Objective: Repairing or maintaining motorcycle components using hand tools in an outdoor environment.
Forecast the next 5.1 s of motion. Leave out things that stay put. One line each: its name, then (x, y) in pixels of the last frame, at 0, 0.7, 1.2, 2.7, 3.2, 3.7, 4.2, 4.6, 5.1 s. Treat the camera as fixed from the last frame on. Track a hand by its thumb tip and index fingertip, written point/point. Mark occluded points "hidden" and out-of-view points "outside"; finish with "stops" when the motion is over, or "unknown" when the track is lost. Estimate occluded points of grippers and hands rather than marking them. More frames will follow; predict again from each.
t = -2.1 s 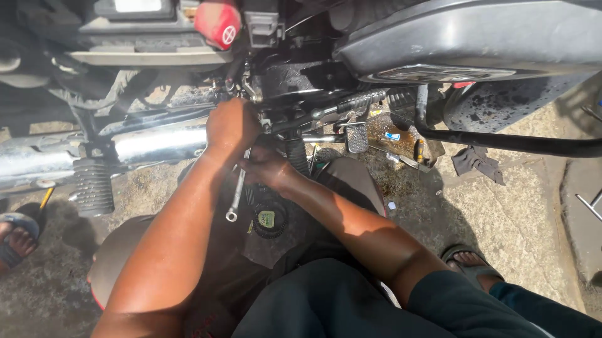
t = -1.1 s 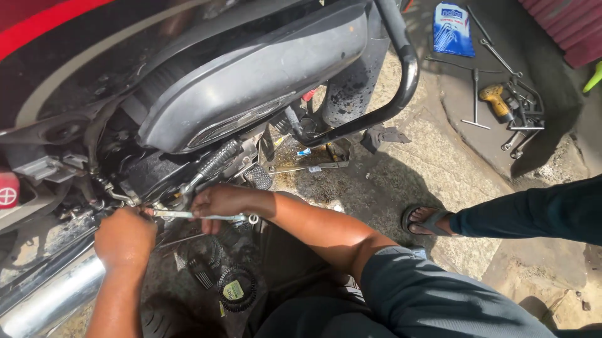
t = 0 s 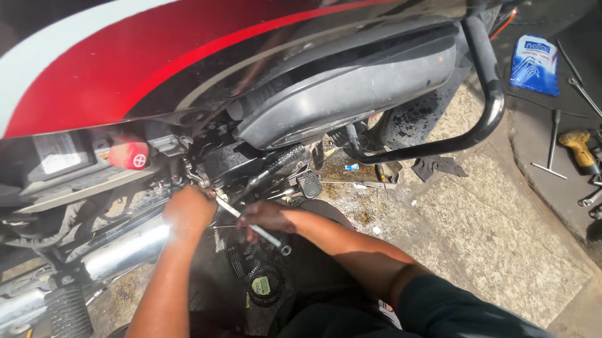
silver ring spanner: (250, 223) (255, 232) hidden (212, 245) (233, 225) (254, 205) (220, 243) (246, 222) (249, 221)
left hand: (212, 197)/(208, 201) (209, 200)/(208, 201) (209, 203)/(207, 200) (205, 198)/(202, 198) (201, 200)/(199, 196) (199, 196)/(196, 194) (199, 201)/(198, 197) (197, 193)/(198, 190) (199, 194)/(199, 191)
right hand: (240, 221)/(238, 229) (236, 227)/(234, 233) (206, 239)/(204, 233) (207, 233)/(204, 232) (205, 233)/(203, 233) (237, 201)/(238, 207) (211, 238)/(206, 237) (227, 216)/(224, 220) (234, 218)/(233, 224)

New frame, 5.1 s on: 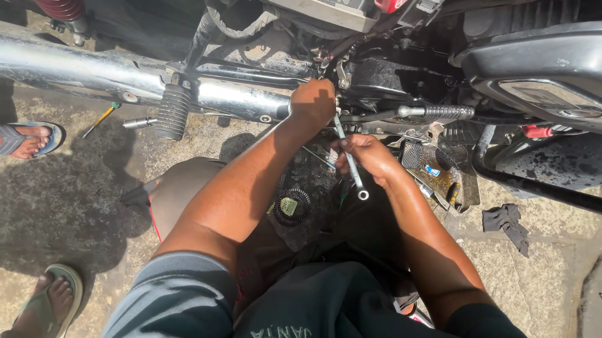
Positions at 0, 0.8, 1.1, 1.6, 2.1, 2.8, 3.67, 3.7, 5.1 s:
silver ring spanner: (348, 154) (329, 157) (274, 127) (347, 158) (354, 151) (358, 148) (364, 151) (365, 152) hidden
right hand: (339, 142)/(331, 146) (325, 146)/(316, 147) (293, 127)/(287, 125) (338, 136)/(332, 140) (348, 133)/(338, 134) (346, 127)/(334, 132) (354, 136)/(346, 141) (355, 136)/(347, 141) (297, 134)/(296, 131)

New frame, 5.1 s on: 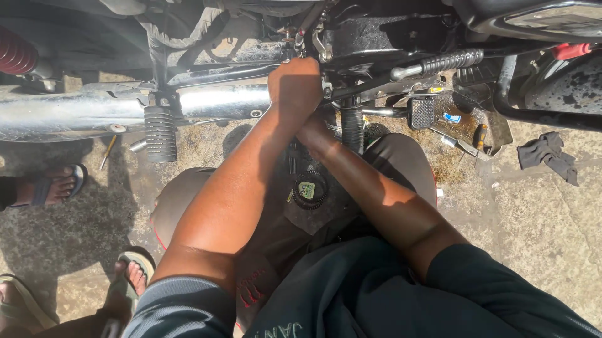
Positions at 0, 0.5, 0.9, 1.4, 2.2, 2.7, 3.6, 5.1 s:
silver ring spanner: hidden (359, 117) (343, 127) (323, 139) (341, 130) (353, 124) (357, 116) (341, 122)
left hand: (308, 84)/(309, 81) (313, 78)/(310, 77) (310, 81)/(310, 80) (303, 83)/(301, 79) (300, 79)/(299, 78) (300, 86)/(300, 84) (307, 83)/(301, 83) (391, 56)/(380, 43)
right hand: (285, 116)/(284, 113) (347, 105)/(342, 108) (286, 116)/(284, 110) (314, 117)/(308, 116) (292, 125)/(291, 125) (339, 112)/(331, 119) (342, 102)/(338, 113) (327, 112)/(317, 112)

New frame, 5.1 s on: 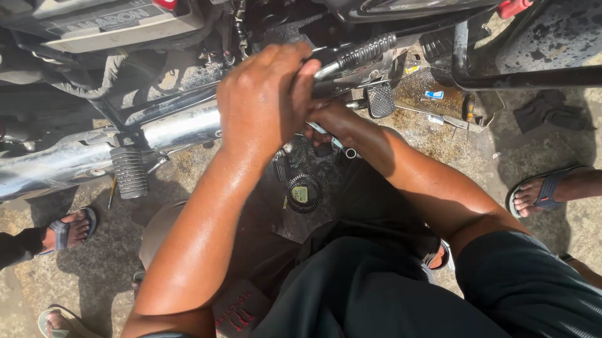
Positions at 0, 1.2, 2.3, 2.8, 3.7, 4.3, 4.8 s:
silver ring spanner: (318, 129) (346, 167) (337, 120) (335, 117) (273, 138) (346, 109) (352, 101)
left hand: (322, 69)/(308, 57) (425, 47)/(411, 35) (435, 67)/(438, 61) (436, 59)/(439, 59) (434, 69)/(437, 64) (466, 31)/(471, 27) (466, 31)/(478, 17)
right hand: (299, 122)/(292, 122) (354, 181)/(347, 184) (369, 149)/(381, 157) (365, 151)/(377, 159) (258, 191)/(249, 185) (373, 136)/(378, 149) (383, 122)/(393, 124)

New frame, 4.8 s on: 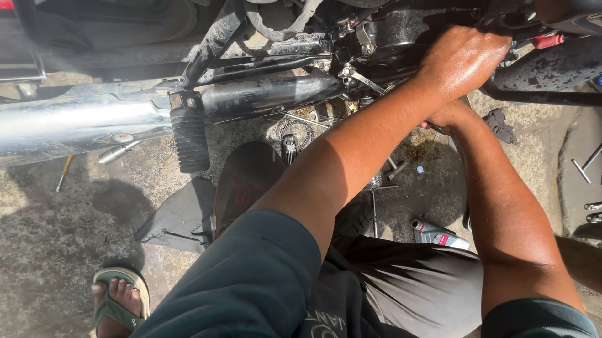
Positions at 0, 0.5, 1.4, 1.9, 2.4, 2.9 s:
silver ring spanner: (382, 91) (372, 104) (368, 109) (382, 110) (380, 116) (373, 120)
left hand: (490, 49)/(498, 43) (494, 61)/(498, 58) (494, 57)/(495, 55) (491, 59)/(494, 57) (488, 55)/(494, 51) unknown
right hand: (405, 111)/(415, 113) (391, 134)/(402, 140) (381, 134)/(379, 137) (395, 133)/(400, 144) (391, 131)/(394, 138) (384, 141)/(386, 145)

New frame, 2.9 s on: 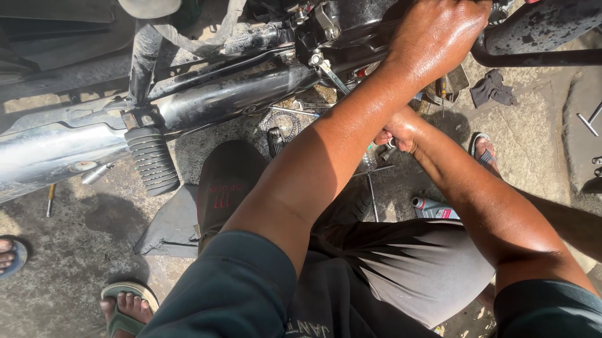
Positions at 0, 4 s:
right hand: (365, 117)/(368, 120) (359, 133)/(353, 139)

